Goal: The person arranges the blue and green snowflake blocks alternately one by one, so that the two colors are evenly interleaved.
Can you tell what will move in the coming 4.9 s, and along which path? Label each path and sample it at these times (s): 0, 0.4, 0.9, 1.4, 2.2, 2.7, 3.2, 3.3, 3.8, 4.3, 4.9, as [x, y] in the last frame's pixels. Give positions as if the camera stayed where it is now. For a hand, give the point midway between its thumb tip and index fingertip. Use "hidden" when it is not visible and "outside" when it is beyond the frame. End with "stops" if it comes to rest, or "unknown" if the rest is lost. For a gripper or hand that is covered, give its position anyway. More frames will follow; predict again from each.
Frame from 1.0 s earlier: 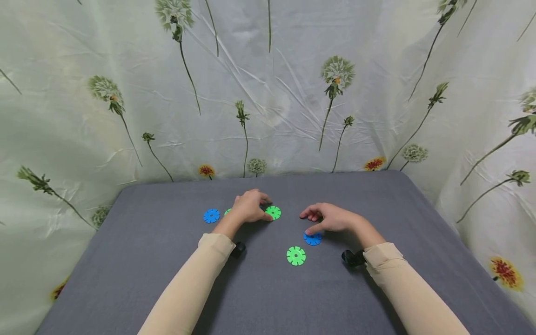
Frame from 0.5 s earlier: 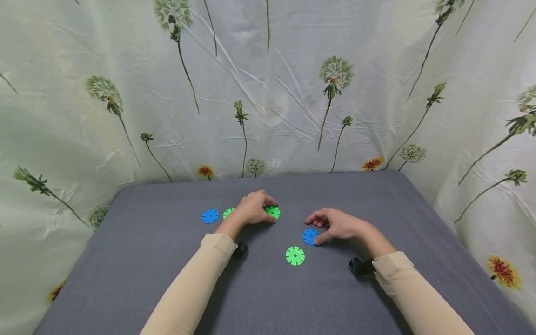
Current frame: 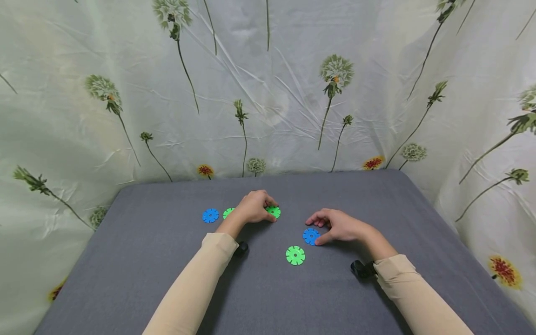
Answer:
blue snowflake block: [312, 236] [312, 236] [311, 236] [312, 234] [311, 232] [309, 230] [304, 219] [303, 216] [294, 209] stops
right hand: [309, 236] [309, 237] [309, 238] [310, 237] [310, 236] [307, 234] [302, 222] [300, 219] [291, 211] stops

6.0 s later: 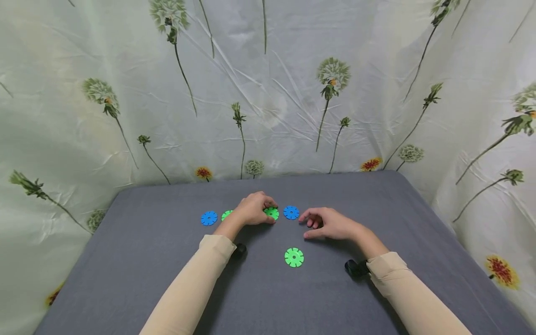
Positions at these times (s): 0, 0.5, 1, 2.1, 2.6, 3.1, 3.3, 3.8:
left hand: [275, 216] [284, 213] [289, 213] stops
right hand: [300, 230] [294, 251] [290, 262] [291, 262] [291, 263] [292, 263] [292, 263] [295, 259]

